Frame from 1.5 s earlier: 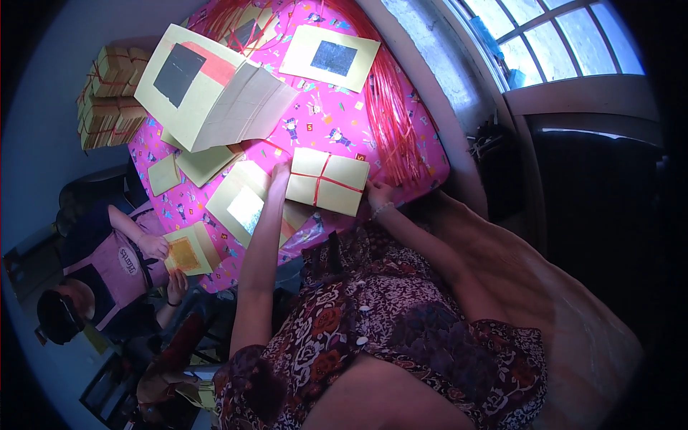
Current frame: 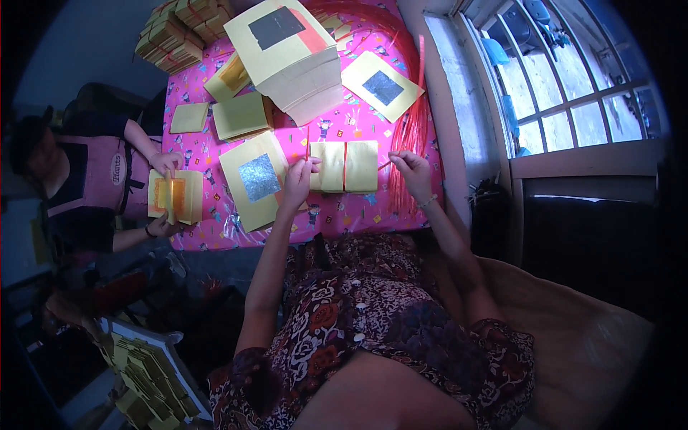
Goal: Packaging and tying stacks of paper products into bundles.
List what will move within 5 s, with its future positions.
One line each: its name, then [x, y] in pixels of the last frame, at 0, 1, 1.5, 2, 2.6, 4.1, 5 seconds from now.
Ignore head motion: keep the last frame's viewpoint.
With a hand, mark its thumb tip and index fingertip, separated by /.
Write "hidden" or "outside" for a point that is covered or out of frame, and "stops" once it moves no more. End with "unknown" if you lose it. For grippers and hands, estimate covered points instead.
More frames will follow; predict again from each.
red plastic tying ribbon: [344, 167] [311, 163] [320, 159] [321, 167] [323, 165] [315, 165] [326, 161]
left hand: [310, 160]/[318, 162] [325, 161]/[314, 154] [314, 157]/[315, 163] [316, 163]/[318, 166] [315, 160]/[320, 163] [306, 164]/[308, 160] [314, 158]/[319, 157]
right hand: [394, 158]/[391, 156] [314, 166]/[309, 160] [315, 147]/[312, 144] [344, 165]/[344, 152] [370, 168]/[370, 152] [337, 164]/[340, 161] [350, 161]/[358, 162]

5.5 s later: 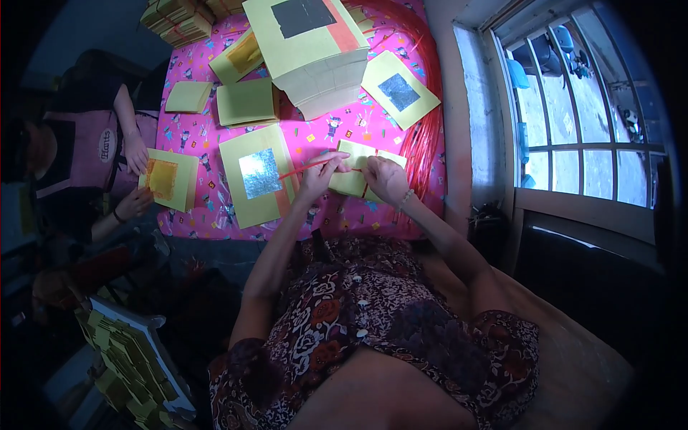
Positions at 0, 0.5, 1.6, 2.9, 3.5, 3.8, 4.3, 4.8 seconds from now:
red plastic tying ribbon: [349, 167] [352, 167] [354, 169] [357, 164] [351, 162] [352, 168] [364, 171] [356, 168]
left hand: [337, 157]/[345, 154] [344, 156]/[345, 151] [351, 164]/[352, 162] [349, 165]/[346, 160] [334, 165]/[329, 163] [336, 168]/[329, 160] [341, 157]/[343, 154] [329, 184]/[327, 153]
right hand: [366, 169]/[373, 170] [365, 170]/[372, 167] [358, 166]/[362, 161] [365, 165]/[367, 156] [368, 163]/[371, 153] [380, 165]/[382, 154] [389, 173]/[382, 178] [384, 198]/[398, 167]

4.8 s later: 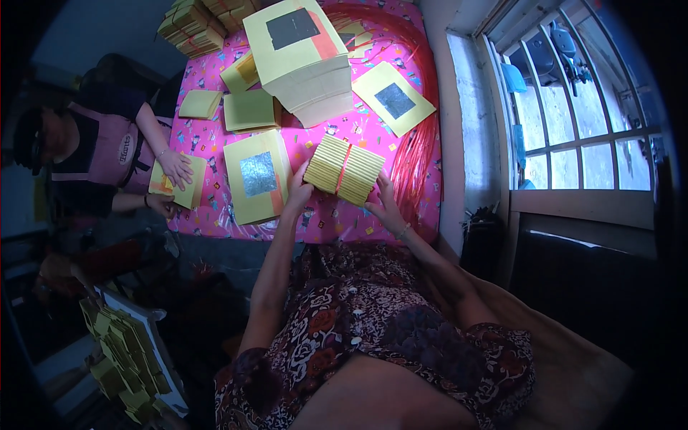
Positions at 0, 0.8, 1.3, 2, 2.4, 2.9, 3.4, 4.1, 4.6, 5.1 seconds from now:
bundle of folded yellow paper: [344, 169] [338, 155] [329, 154] [346, 175] [341, 182] [216, 180] [164, 90] [216, 56] [197, 46] hidden
red plastic tying ribbon: [344, 169] [338, 155] [330, 154] [347, 175] [335, 200] [208, 188] [154, 91] [211, 50] [192, 40] hidden
left hand: [319, 184]/[318, 155] [320, 144]/[304, 130] [322, 142]/[303, 124] [317, 192]/[336, 187] [332, 209]/[306, 191] [207, 204]/[215, 183] [148, 105]/[173, 90] [208, 56]/[219, 63] [197, 114]/[196, 109] [252, 225]/[244, 209]
right hand: [370, 198]/[385, 168] [352, 142]/[371, 123] [347, 142]/[356, 129] [359, 176]/[359, 155] [371, 184]/[368, 160] [260, 168]/[252, 171] [218, 111]/[220, 109] [295, 154]/[298, 151] [290, 197]/[291, 191] [276, 220]/[269, 202]

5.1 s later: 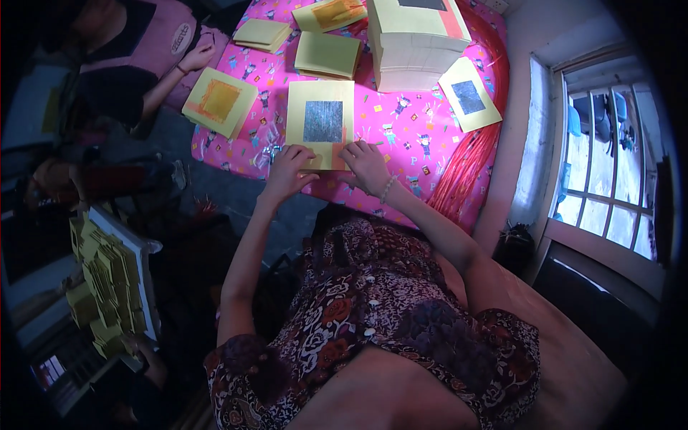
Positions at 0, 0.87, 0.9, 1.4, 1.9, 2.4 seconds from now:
yellow paper sheet with silver foil: [321, 121] [317, 120] [317, 120] [319, 120] [319, 121] [314, 95]
left hand: [315, 174]/[312, 155] [307, 164]/[304, 157] [307, 164]/[304, 157] [309, 164]/[306, 157] [302, 170]/[302, 156] [283, 106]/[280, 106]
right hand: [343, 176]/[342, 155] [335, 157]/[340, 153] [335, 157]/[340, 153] [337, 158]/[345, 155] [343, 155]/[343, 147] [335, 112]/[341, 102]

